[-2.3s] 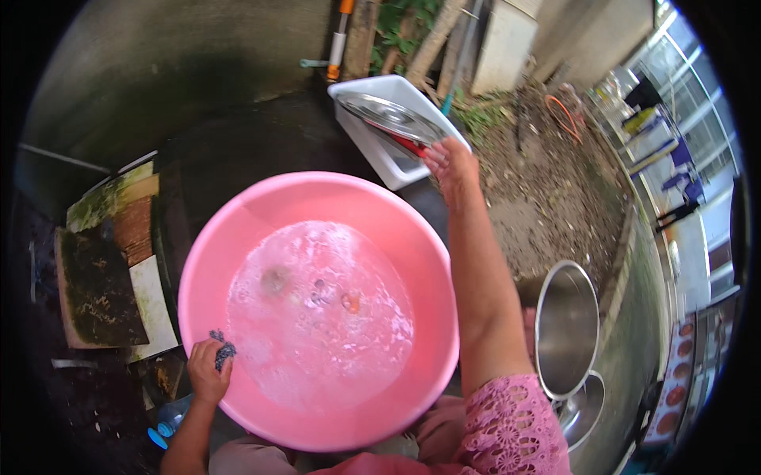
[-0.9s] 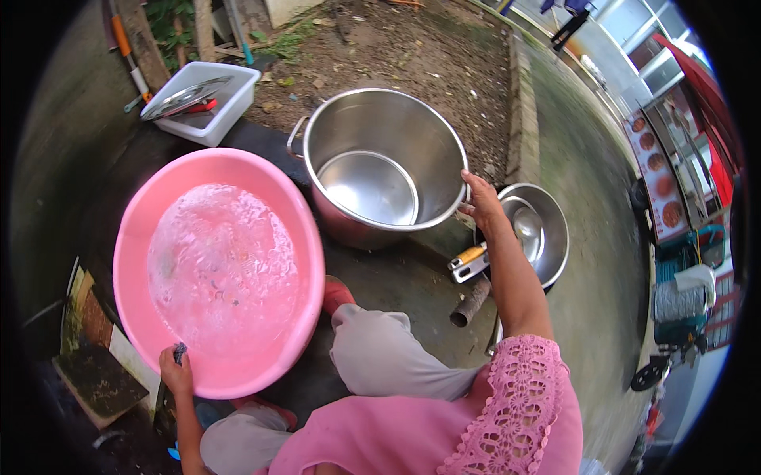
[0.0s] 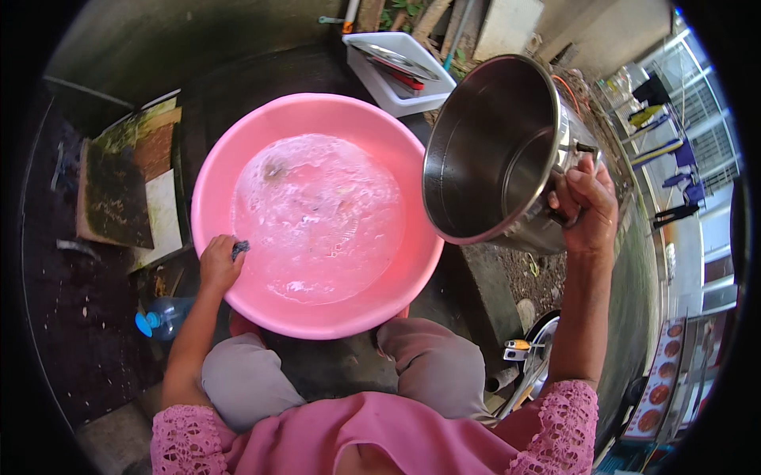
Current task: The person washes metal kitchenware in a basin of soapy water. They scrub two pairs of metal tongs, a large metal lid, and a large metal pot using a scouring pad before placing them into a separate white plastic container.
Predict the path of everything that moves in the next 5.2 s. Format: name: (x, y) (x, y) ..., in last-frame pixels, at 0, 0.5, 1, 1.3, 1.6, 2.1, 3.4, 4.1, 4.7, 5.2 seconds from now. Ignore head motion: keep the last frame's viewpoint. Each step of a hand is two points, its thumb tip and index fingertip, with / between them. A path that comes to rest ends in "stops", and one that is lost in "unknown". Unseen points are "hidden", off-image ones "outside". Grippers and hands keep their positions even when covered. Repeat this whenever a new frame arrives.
large steel pot: (505, 154) (320, 168) (311, 192) (323, 189) (339, 184) (343, 169) (319, 162) (340, 184) stops
grey scouring pad: (239, 248) (240, 247) (238, 246) (236, 245) (233, 243) (226, 240) (195, 233) (156, 355) (173, 342) (185, 334)
left hand: (241, 253)/(235, 245) (243, 252)/(236, 241) (239, 250)/(233, 238) (239, 249)/(232, 237) (237, 248)/(230, 235) (232, 245)/(224, 233) (182, 230)/(187, 222) (146, 362)/(148, 347) (159, 345)/(163, 328) (167, 338)/(175, 322)
right hand: (574, 170)/(590, 176) (387, 149)/(413, 148) (340, 222)/(363, 202) (388, 177)/(401, 174) (406, 201)/(409, 204) (405, 201)/(398, 210) (375, 198)/(372, 218) (142, 301)/(139, 293) (143, 323)/(147, 315) (308, 188)/(312, 156)

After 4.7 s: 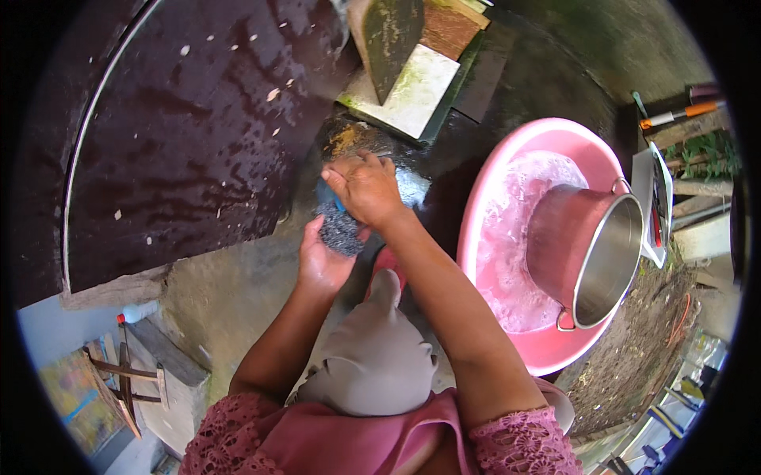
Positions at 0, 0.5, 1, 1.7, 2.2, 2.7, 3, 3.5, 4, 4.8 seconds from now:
large steel pot: (583, 253) (583, 253) (569, 248) (585, 247) (626, 259) (632, 248) (615, 234) (577, 230) (573, 243) (550, 239)
grey scouring pad: (340, 228) (380, 244) (601, 268) (556, 304) hidden hidden hidden (564, 293) (569, 308) hidden
left hand: (317, 215)/(339, 202) (357, 233)/(378, 221) (600, 266)/(602, 255) (557, 313)/(565, 299) (555, 295)/(557, 280) (543, 270)/(546, 255) (558, 267)/(562, 260) (561, 305)/(572, 288) (563, 309)/(561, 306) (526, 282)/(526, 277)
right hand: (323, 178)/(329, 170) (594, 248)/(618, 235) (579, 319)/(584, 316) (624, 296)/(630, 290) (629, 250)/(643, 235) (633, 262)/(651, 250) (636, 261)/(643, 263) (608, 276)/(615, 282) (604, 300)/(608, 310) (587, 302)/(595, 309)

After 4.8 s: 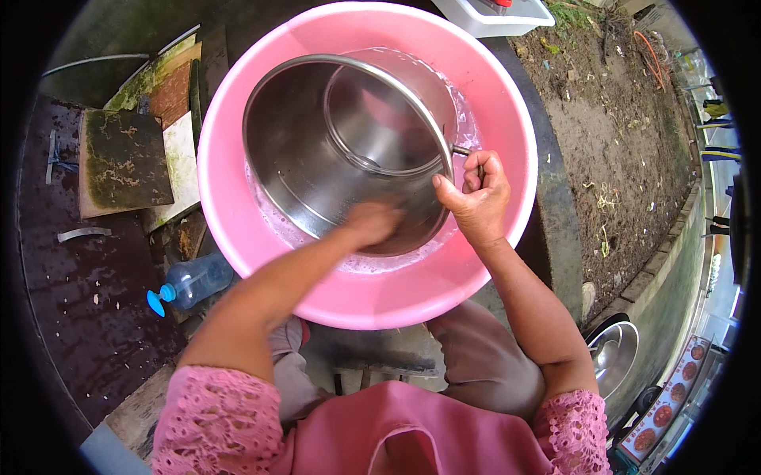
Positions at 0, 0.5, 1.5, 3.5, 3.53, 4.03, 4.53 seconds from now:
large steel pot: (351, 152) (334, 169) (341, 167) (352, 157) (351, 152) (367, 144) (357, 161)
grey scouring pad: hidden hidden hidden (333, 249) (336, 246) (339, 208) (337, 224)
left hand: (387, 206)/(393, 197) (402, 219)/(405, 203) (376, 243)/(382, 223) (324, 255)/(343, 236) (327, 251)/(344, 234) (347, 242)/(355, 212) (367, 275)/(363, 229)
right hand: (439, 178)/(470, 170) (419, 198)/(453, 185) (426, 150)/(461, 154) (429, 78)/(465, 77) (446, 85)/(476, 83) (459, 169)/(478, 187) (457, 147)/(479, 162)

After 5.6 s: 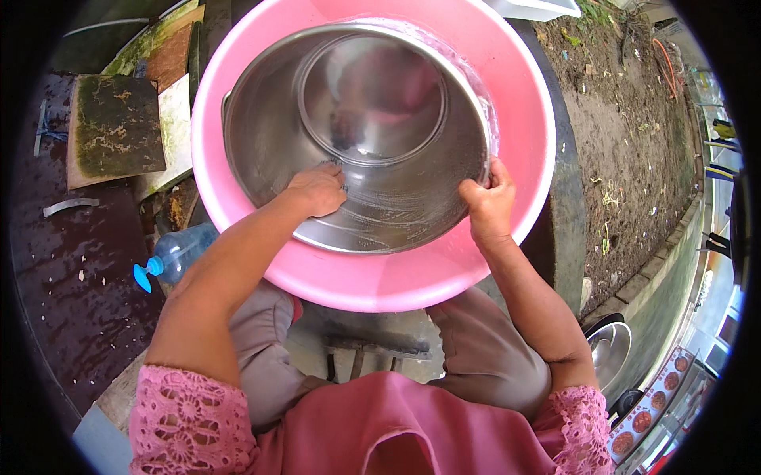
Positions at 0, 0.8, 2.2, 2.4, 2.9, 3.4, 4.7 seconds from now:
large steel pot: (357, 137) (376, 154) (375, 158) (378, 156) (380, 155) (382, 143) (367, 139)
grey scouring pad: (334, 170) (379, 170) (401, 199) (392, 194) (370, 184) (356, 206) hidden
left hand: (356, 212)/(363, 197) (397, 200)/(397, 183) (415, 208)/(416, 190) (423, 206)/(429, 187) (387, 212)/(391, 191) (377, 245)/(384, 216) (337, 164)/(334, 150)
right hand: (462, 178)/(471, 155) (478, 205)/(487, 179) (477, 204)/(492, 176) (478, 210)/(492, 181) (474, 211)/(491, 182) (477, 169)/(496, 157) (455, 151)/(485, 129)

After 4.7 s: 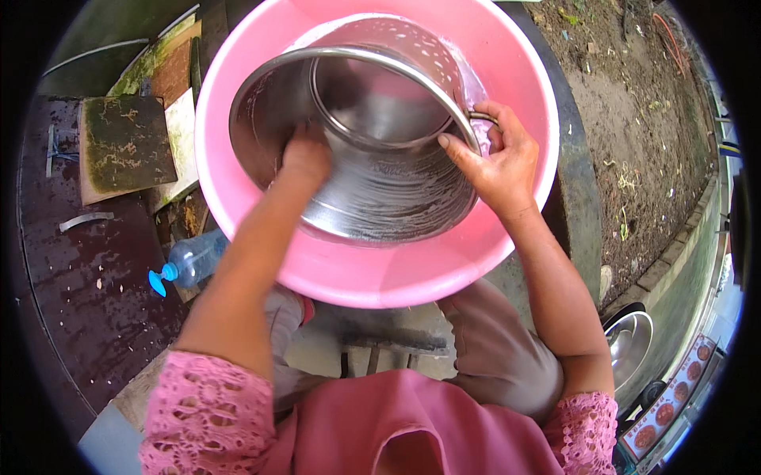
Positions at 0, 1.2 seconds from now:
large steel pot: (354, 137) (370, 138)
left hand: (340, 164)/(337, 150) (337, 201)/(341, 177)
right hand: (444, 139)/(474, 114) (447, 116)/(478, 93)

